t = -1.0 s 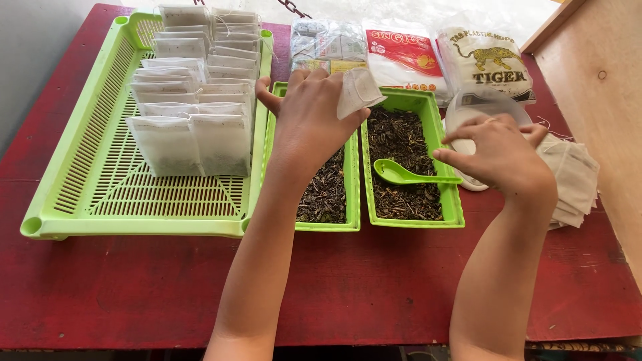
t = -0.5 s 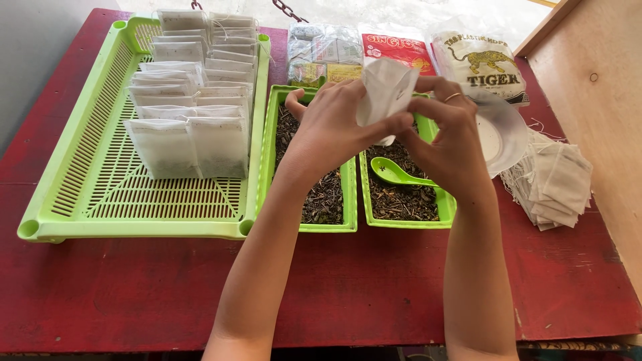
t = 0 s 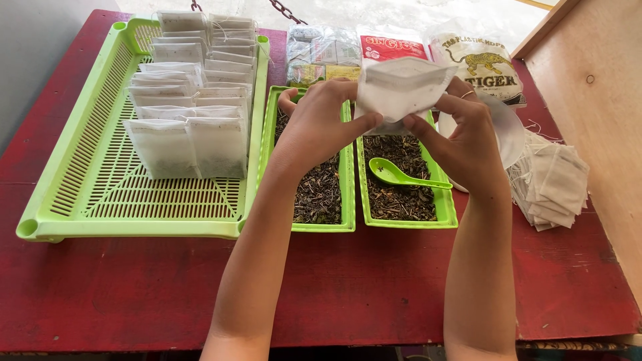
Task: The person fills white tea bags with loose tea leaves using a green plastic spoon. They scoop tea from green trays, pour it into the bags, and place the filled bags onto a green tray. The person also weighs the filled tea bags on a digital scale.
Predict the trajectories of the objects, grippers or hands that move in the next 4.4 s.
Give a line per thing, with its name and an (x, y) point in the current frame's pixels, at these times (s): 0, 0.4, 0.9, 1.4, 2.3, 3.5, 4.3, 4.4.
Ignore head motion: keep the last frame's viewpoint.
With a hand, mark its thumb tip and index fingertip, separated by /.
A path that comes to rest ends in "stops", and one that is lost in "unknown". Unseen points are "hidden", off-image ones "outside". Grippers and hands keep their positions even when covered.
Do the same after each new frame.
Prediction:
white tea bag: (403, 92) (408, 83) (395, 127) (388, 144) (384, 136) (389, 140) (371, 127) (371, 127)
left hand: (381, 117)/(375, 107) (385, 132)/(378, 120) (382, 128)/(377, 122) (387, 126)/(388, 115) (381, 119)/(377, 119) (417, 177)/(412, 113) (356, 149)/(355, 127) (358, 148)/(356, 126)
right hand: (404, 116)/(411, 115) (389, 128)/(415, 131) (405, 118)/(411, 105) (389, 135)/(403, 125) (397, 130)/(412, 121) (411, 129)/(419, 125) (427, 188)/(434, 181) (424, 187)/(434, 183)

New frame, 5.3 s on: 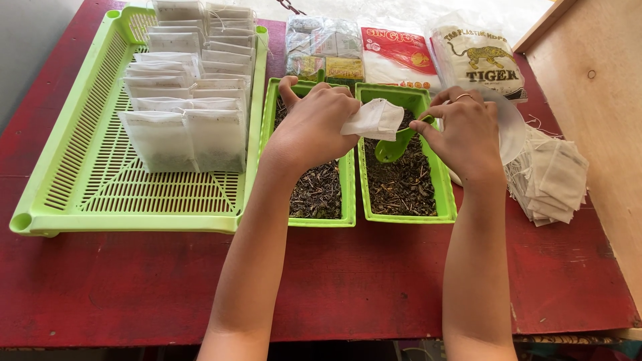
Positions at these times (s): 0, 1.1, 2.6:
white tea bag: (374, 120) (366, 123) (369, 100)
green plastic spoon: (402, 140) (441, 126) (482, 66)
left hand: (351, 134)/(352, 129) (341, 134)/(341, 133) (373, 124)/(347, 126)
right hand: (416, 126)/(422, 126) (481, 92)/(480, 106) (552, 68)/(542, 79)

